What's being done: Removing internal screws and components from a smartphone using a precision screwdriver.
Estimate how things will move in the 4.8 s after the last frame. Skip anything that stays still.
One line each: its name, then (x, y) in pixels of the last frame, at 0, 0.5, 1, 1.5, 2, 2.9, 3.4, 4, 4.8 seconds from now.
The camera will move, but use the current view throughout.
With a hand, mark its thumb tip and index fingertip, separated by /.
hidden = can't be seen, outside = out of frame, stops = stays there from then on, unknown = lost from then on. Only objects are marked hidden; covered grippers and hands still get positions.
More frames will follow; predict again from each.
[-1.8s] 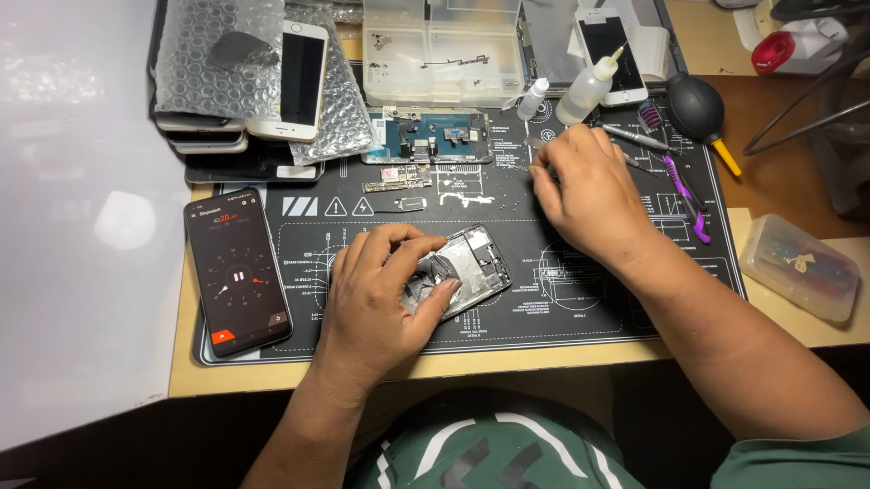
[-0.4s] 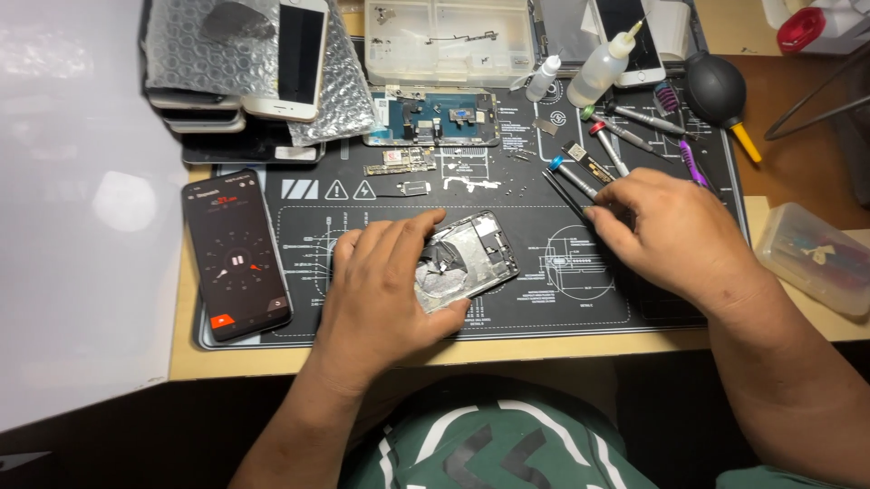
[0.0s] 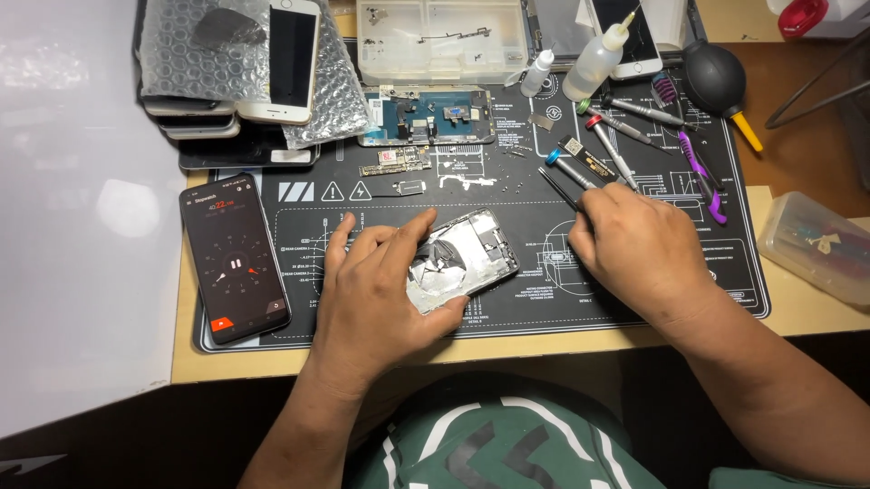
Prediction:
black tweezers: (574, 204) (603, 213) (599, 224) (560, 221) (571, 176) (559, 177) (556, 197) (522, 247) (559, 209)
left hand: (461, 300)/(431, 215) (462, 301)/(440, 214) (461, 299)/(423, 201) (462, 300)/(439, 206) (464, 308)/(443, 212) (465, 309)/(444, 209) (463, 308)/(443, 206) (465, 309)/(444, 205) (450, 236)/(490, 235)
right hand: (586, 217)/(600, 223) (616, 225)/(625, 218) (596, 239)/(585, 198) (570, 233)/(552, 208) (559, 175)/(556, 176) (547, 178)/(548, 180) (558, 184)/(547, 209) (508, 247)/(484, 233) (550, 190)/(547, 199)

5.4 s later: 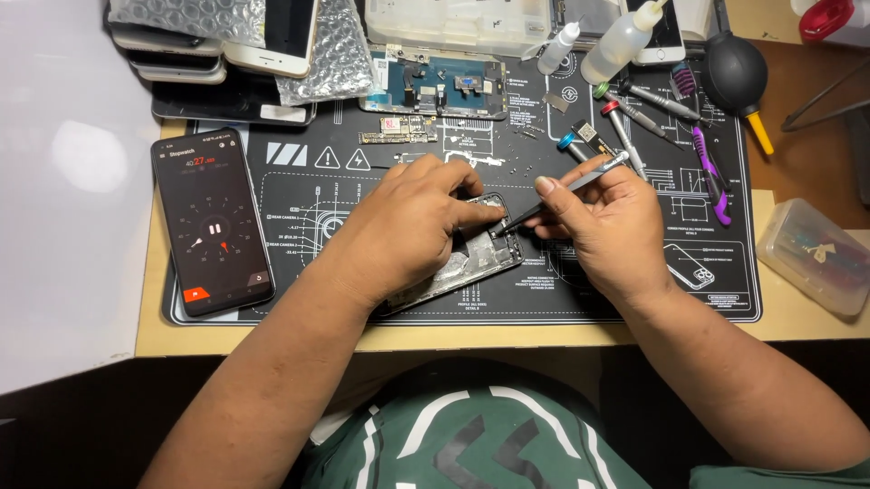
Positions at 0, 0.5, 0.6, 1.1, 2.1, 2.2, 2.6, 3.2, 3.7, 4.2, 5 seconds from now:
black tweezers: (563, 192) (551, 187) (550, 188) (589, 178) (568, 178) (567, 178) (576, 174) (607, 165) (608, 166) (686, 151) (589, 206)
small black speaker module: hidden hidden hidden hidden (487, 211) (488, 210) (490, 211) (349, 148) (353, 155) stops
left hand: (467, 215)/(494, 223) (464, 213)/(496, 223) (462, 212)/(494, 223) (477, 205)/(502, 203) (472, 224)/(479, 196) (474, 223)/(482, 193) (477, 226)/(491, 211) (329, 130)/(342, 129) (335, 147)/(332, 129) (459, 264)/(421, 192) (455, 296)/(441, 189)
right hand: (539, 180)/(554, 188) (533, 175)/(548, 184) (531, 176)/(544, 184) (570, 160)/(581, 167) (548, 160)/(562, 165) (548, 159)/(563, 166) (561, 155)/(574, 161) (591, 141)/(601, 152) (589, 148)/(599, 156) (647, 154)/(638, 154) (591, 252)/(582, 223)

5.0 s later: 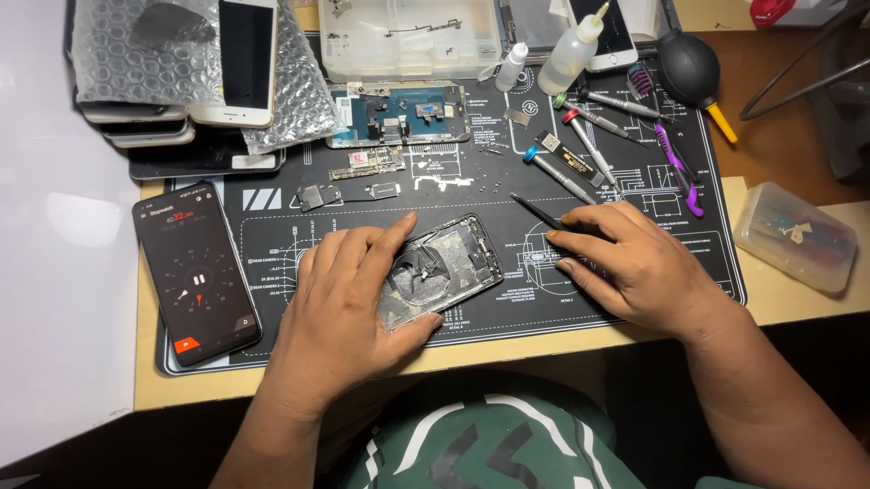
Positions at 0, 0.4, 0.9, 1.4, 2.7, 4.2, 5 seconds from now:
opened phone chassis: (427, 274) (439, 280) (481, 328) (494, 324) (475, 290) stops
black tweezers: (552, 221) (546, 220) (546, 220) (550, 221) (538, 177) (547, 166) (519, 164)
left hand: (435, 321)/(408, 220) (458, 319)/(404, 232) (500, 448)/(472, 329) (473, 374)/(473, 298) (439, 285)/(457, 243) (431, 300)/(454, 246) (431, 301)/(456, 249)
right hand: (564, 263)/(552, 236) (522, 280)/(519, 257) (527, 272)/(494, 238) (553, 217)/(550, 208) (512, 198)/(507, 194) (512, 183)/(507, 190) (492, 173)/(484, 163)

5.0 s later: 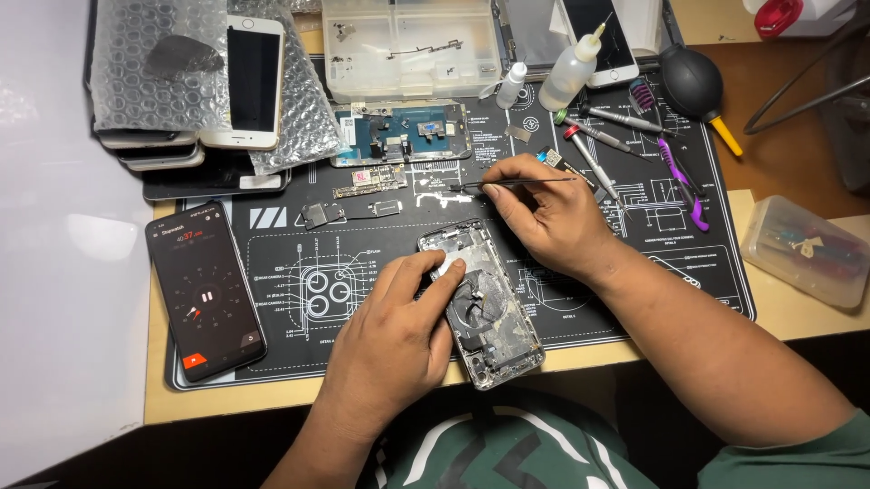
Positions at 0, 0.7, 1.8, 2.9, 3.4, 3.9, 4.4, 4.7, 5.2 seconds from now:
opened phone chassis: (480, 304) (477, 303) (471, 307) (477, 318) (477, 316) (487, 323) (446, 281) stops
black tweezers: (519, 182) (570, 185) (536, 202) (569, 203) (561, 219) (537, 200) stops
red-capped screwdriver: (593, 162) (593, 162) (593, 162) (593, 162) (593, 162) (593, 162) (594, 135) (551, 216) (563, 203)
left hand: (433, 317)/(457, 265) (433, 307)/(452, 259) (414, 320)/(447, 264) (426, 324)/(450, 274) (549, 368)/(472, 287) (490, 395)/(514, 331) (416, 335)/(468, 302) (444, 326)/(459, 287) (457, 325)/(455, 262)
right hand: (492, 190)/(485, 181) (537, 194)/(534, 184) (501, 221)/(498, 212) (587, 232)/(559, 208) (601, 252)/(557, 229) (613, 159)/(615, 151) (587, 150)/(600, 123) (545, 235)/(577, 158) (567, 210)/(574, 170)

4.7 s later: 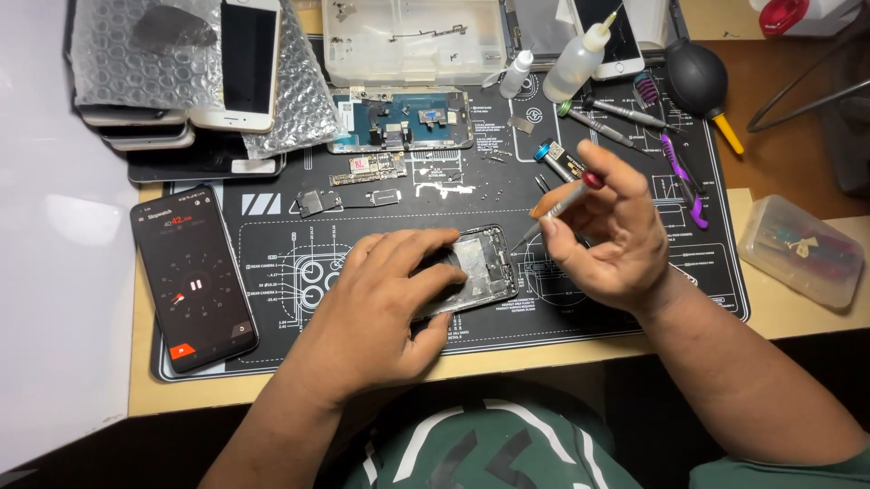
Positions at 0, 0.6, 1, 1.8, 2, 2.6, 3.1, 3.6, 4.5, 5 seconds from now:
red-capped screwdriver: (557, 211) (571, 196) (574, 168) (563, 182) stops
green-capped screwdriver: (604, 128) (604, 128) (604, 128) (615, 115) (593, 193) (551, 226) (549, 227) (531, 244) (536, 240) (539, 243)
left hand: (443, 321)/(459, 281) (456, 320)/(455, 255) (460, 316)/(451, 234) (457, 316)/(456, 251) (458, 315)/(456, 265) stops
right hand: (548, 229)/(584, 152) (571, 205)/(582, 164) (579, 187)/(567, 144) (612, 125)/(624, 117) (580, 206)/(633, 168) (542, 240)/(567, 181) (539, 241)/(560, 188) (523, 256)/(525, 232) (537, 251)/(533, 220) (526, 260)/(541, 225)

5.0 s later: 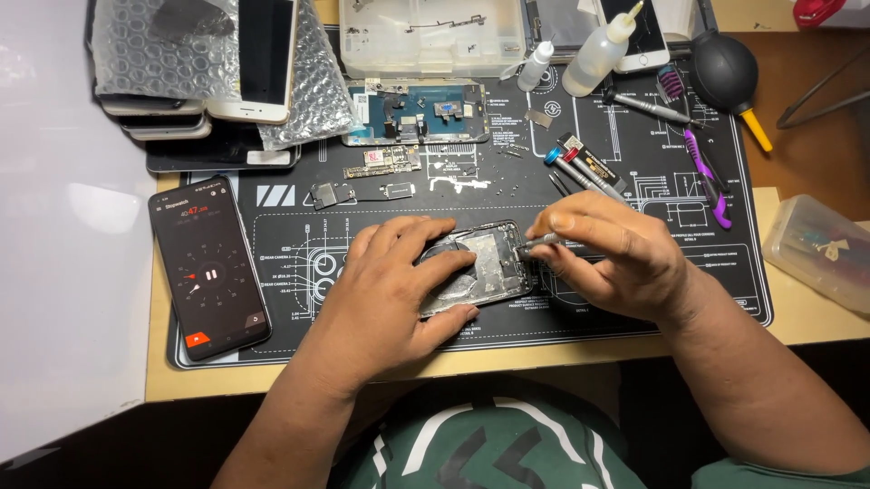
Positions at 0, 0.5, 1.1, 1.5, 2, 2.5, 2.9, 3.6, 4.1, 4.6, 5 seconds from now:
red-capped screwdriver: (597, 178) (597, 178) (597, 178) (597, 178) (597, 178) (597, 178) (597, 178) (597, 178) (597, 178) (597, 178) (605, 194)
green-capped screwdriver: (557, 239) (562, 228) (574, 193) (476, 133) (445, 137) (601, 104) (647, 143) (677, 155) stops
blue-capped screwdriver: (578, 177) (578, 177) (578, 177) (578, 177) (578, 177) (578, 177) (578, 177) (582, 179) (569, 181) (613, 162) (606, 143)
left hand: (472, 310)/(469, 258) (471, 311)/(470, 260) (472, 313)/(469, 260) (468, 316)/(469, 264) (466, 315)/(470, 264) (465, 316)/(471, 247) (472, 314)/(469, 232) (471, 313)/(468, 233) (470, 315)/(467, 235) stops
right hand: (541, 257)/(559, 221) (542, 259)/(567, 194) (544, 208)/(529, 187) (469, 174)/(439, 131) (451, 186)/(405, 126) (598, 139)/(559, 118) (657, 163)/(635, 155) (591, 205)/(586, 195) (584, 193)/(600, 190) (629, 172)/(637, 171) (591, 185)/(604, 181)

